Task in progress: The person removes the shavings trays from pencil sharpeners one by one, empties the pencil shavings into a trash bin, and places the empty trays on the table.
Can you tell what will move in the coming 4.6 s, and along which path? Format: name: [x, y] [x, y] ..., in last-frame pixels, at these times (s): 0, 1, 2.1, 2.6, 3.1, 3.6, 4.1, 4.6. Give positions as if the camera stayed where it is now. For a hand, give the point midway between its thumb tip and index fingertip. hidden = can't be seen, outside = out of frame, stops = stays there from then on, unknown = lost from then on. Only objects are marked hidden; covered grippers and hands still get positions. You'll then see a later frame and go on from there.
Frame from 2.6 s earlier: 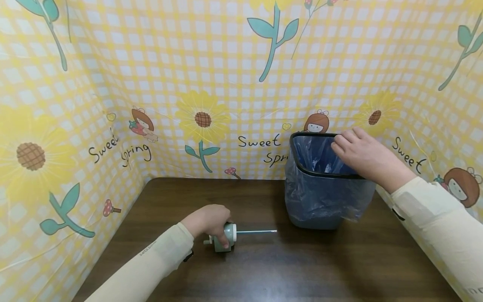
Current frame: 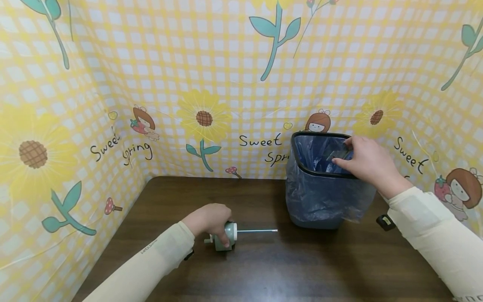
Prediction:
transparent gray shavings tray: [342, 155] [335, 152] [323, 154] [315, 153] [310, 154] [303, 158] [294, 161] [286, 171]
right hand: [328, 152] [328, 152] [319, 151] [312, 152] [309, 152] [300, 157] [294, 162] [286, 172]

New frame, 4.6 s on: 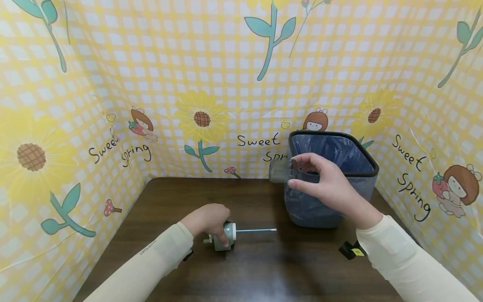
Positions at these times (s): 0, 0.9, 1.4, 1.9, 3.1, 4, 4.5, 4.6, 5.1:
transparent gray shavings tray: [283, 170] [273, 187] [270, 193] [268, 202] [257, 224] [253, 236] [252, 241] stops
right hand: [282, 171] [271, 186] [269, 194] [266, 201] [255, 222] [251, 234] [249, 240] stops

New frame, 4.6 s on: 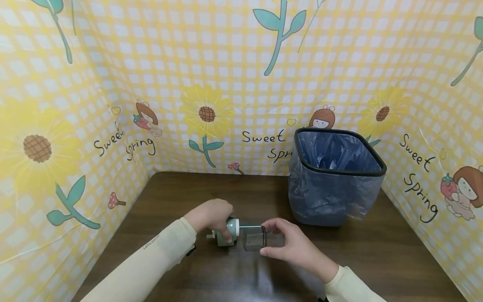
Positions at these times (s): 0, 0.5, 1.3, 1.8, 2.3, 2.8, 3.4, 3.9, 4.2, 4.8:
transparent gray shavings tray: [255, 239] [254, 241] [253, 249] [253, 253] [254, 255] [255, 258] [255, 261] stops
right hand: [253, 237] [252, 239] [251, 247] [251, 250] [251, 254] [251, 255] [251, 258] stops

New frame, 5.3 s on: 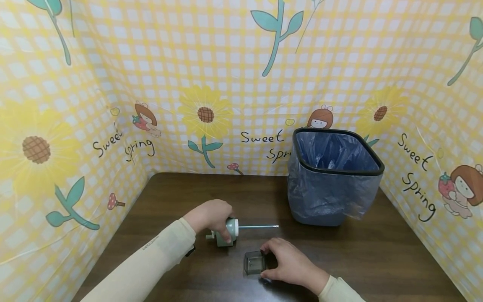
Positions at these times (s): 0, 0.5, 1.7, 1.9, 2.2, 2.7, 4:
right hand: [253, 261] [254, 261] [255, 262] [255, 262] [255, 262] [254, 262] [255, 249]

